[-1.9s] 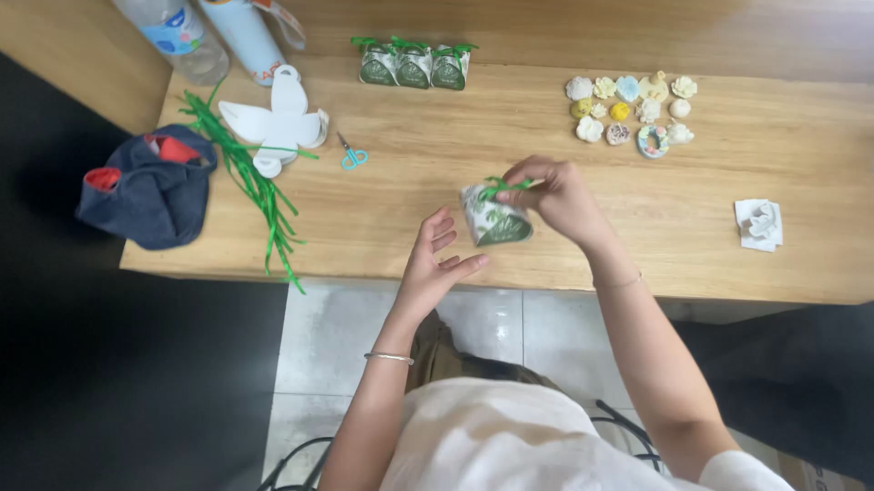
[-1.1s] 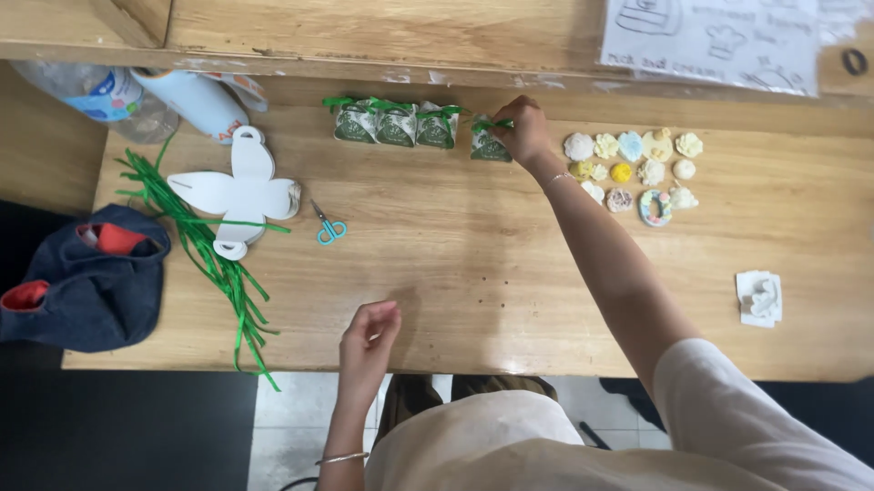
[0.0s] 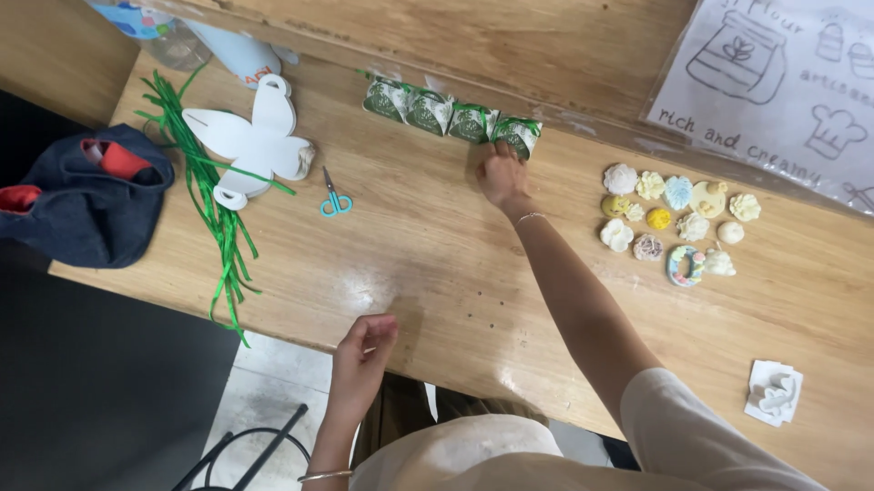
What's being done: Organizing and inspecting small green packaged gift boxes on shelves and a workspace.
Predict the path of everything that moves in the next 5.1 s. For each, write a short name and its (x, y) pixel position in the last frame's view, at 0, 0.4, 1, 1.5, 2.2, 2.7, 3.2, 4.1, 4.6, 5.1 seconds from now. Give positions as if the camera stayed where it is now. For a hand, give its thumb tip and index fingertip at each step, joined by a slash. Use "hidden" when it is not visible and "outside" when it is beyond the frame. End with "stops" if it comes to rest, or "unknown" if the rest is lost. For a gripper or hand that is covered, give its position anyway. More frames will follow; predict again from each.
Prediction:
left hand: (392, 333)/(393, 322) (379, 336)/(377, 321) outside outside outside outside outside outside outside outside
right hand: (481, 167)/(487, 151) (456, 196)/(447, 185) (184, 440)/(168, 440) outside outside outside outside outside outside outside

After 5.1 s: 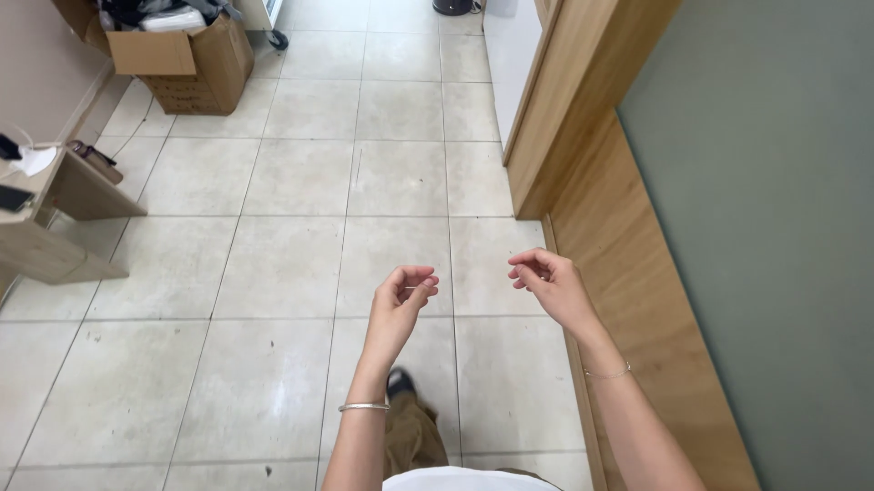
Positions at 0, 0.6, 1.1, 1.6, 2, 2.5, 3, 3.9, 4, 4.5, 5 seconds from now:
left hand: (428, 282)/(431, 272) (418, 47)/(423, 46) outside outside outside outside outside outside outside outside outside
right hand: (519, 267)/(511, 265) (486, 61)/(481, 62) outside outside outside outside outside outside outside outside outside

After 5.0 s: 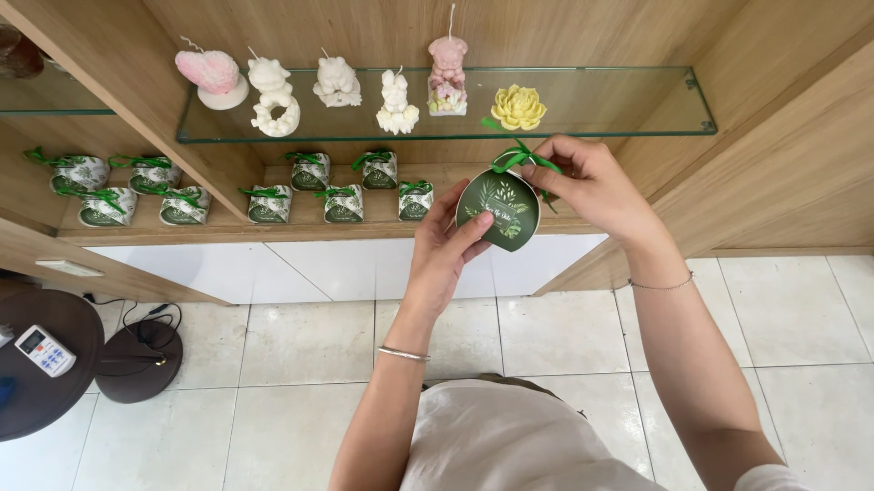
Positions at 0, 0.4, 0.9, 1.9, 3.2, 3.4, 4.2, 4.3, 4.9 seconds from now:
green and white gift box with ribbon: (497, 210) (486, 206) (511, 235) (603, 275) outside outside outside outside outside
left hand: (483, 218)/(469, 183) (471, 221)/(473, 201) (515, 264)/(479, 204) (589, 303)/(580, 237) outside outside outside outside outside
right hand: (530, 172)/(528, 173) (546, 160)/(552, 136) (519, 173)/(524, 176) (698, 217)/(658, 207) outside outside outside outside outside

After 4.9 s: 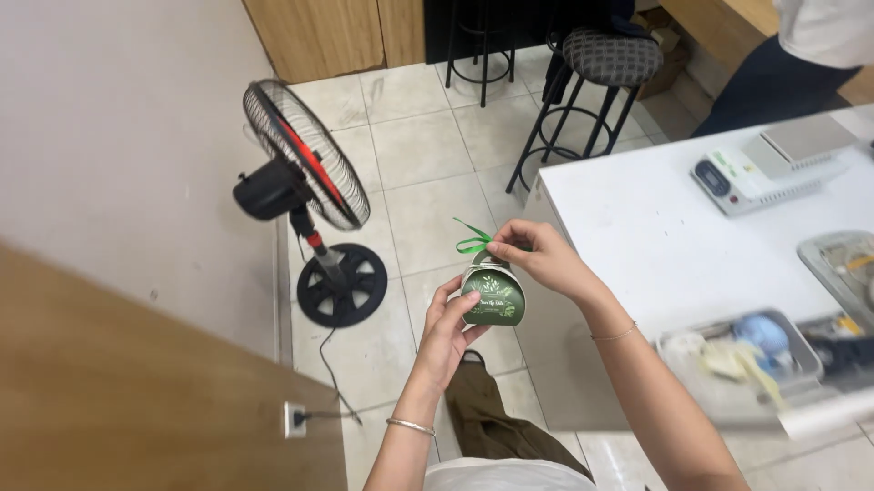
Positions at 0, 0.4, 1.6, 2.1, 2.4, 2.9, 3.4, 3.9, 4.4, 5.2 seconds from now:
green and white gift box with ribbon: (492, 293) (463, 117) outside outside outside outside outside outside outside outside
left hand: (471, 295)/(469, 277) (445, 120)/(448, 122) outside outside outside outside outside outside outside outside
right hand: (492, 248)/(493, 252) (461, 86)/(464, 93) outside outside outside outside outside outside outside outside

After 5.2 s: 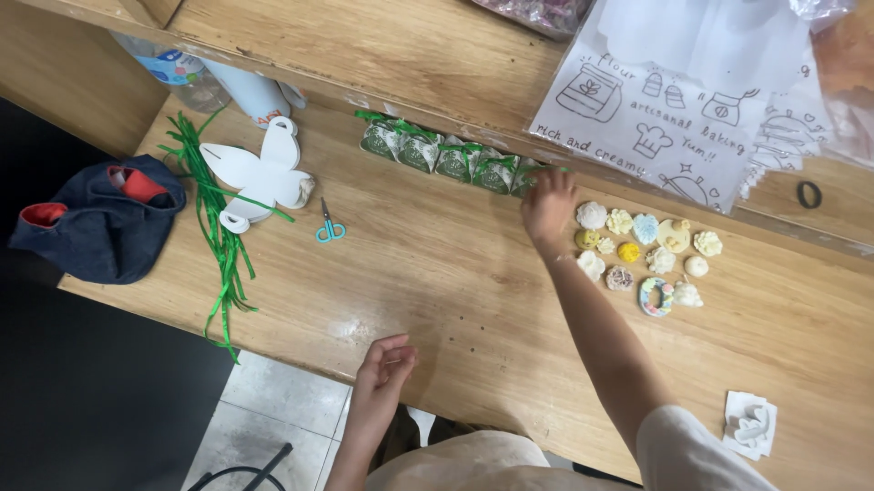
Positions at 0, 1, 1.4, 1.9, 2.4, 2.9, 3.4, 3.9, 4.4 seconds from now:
left hand: (410, 358)/(407, 340) (338, 360)/(323, 343) outside outside outside outside outside outside outside
right hand: (536, 189)/(531, 175) (403, 275)/(391, 263) (226, 440)/(205, 441) outside outside outside outside outside outside

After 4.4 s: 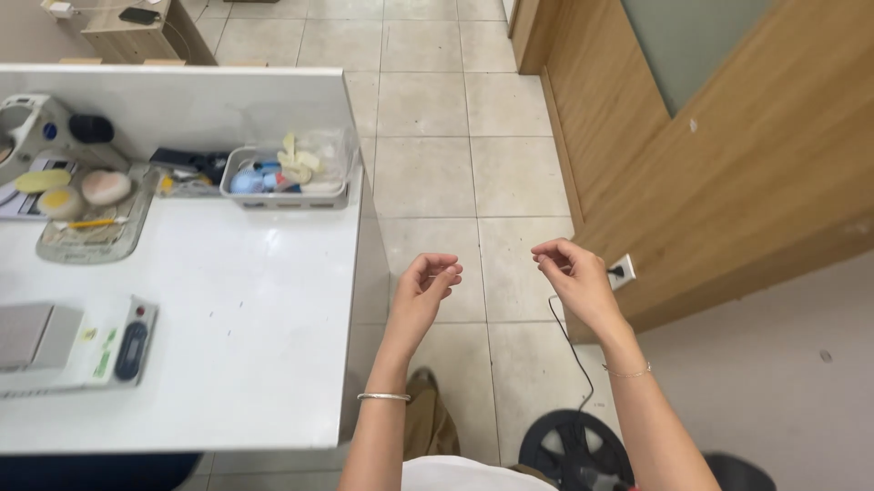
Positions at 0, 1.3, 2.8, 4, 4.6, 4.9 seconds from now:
left hand: (452, 267)/(455, 262) outside outside outside outside outside
right hand: (541, 258)/(536, 252) outside outside outside outside outside

